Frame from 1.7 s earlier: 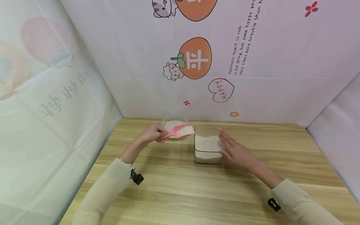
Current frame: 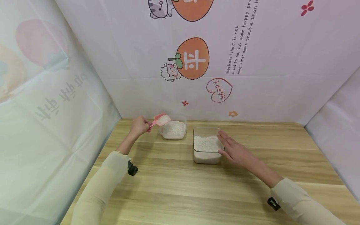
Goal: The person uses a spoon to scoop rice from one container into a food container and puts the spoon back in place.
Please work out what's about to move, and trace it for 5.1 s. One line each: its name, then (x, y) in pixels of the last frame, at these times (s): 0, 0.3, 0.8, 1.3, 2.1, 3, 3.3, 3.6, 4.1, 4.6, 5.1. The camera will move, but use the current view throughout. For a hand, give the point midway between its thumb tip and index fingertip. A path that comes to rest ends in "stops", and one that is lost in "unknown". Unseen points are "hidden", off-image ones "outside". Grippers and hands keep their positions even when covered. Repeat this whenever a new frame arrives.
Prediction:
pink plastic scoop: (160, 121) (160, 120) (160, 120) (162, 119) (164, 118) (167, 118) (168, 118) (169, 118) (170, 119) (170, 120) (172, 121)
left hand: (155, 125) (155, 125) (156, 123) (158, 123) (160, 124) (162, 123) (164, 123) (164, 122) (164, 123) (164, 123) (168, 124)

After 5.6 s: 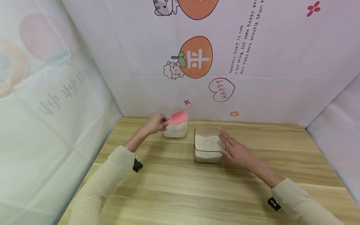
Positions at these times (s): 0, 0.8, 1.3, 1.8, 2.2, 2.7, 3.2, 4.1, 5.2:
pink plastic scoop: (177, 118) (188, 123) (200, 127) (209, 134) (210, 139) (208, 142) (208, 142) (204, 141) (197, 133)
left hand: (172, 124) (179, 125) (189, 127) (205, 133) (210, 133) (208, 135) (204, 136) (195, 137) (188, 137)

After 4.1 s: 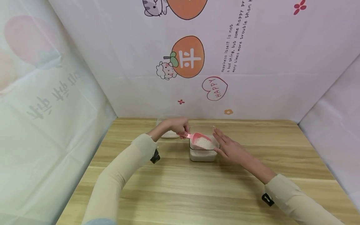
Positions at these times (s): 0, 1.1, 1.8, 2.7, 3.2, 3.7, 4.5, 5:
pink plastic scoop: (199, 140) (192, 132) (181, 128) (165, 127) stops
left hand: (189, 136) (183, 137) (174, 134) (159, 134) (158, 133) (158, 132) stops

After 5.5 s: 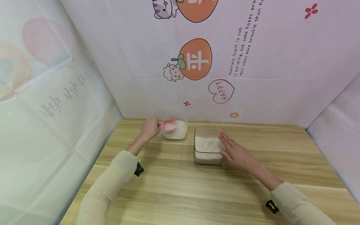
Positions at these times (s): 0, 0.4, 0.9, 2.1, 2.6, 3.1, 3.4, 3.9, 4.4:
pink plastic scoop: (169, 126) (167, 124) (165, 123) (164, 119) (166, 118) (181, 122) (193, 130) (206, 141) (209, 146)
left hand: (161, 130) (158, 129) (159, 126) (158, 123) (159, 124) (173, 119) (186, 122) (203, 128) (210, 133)

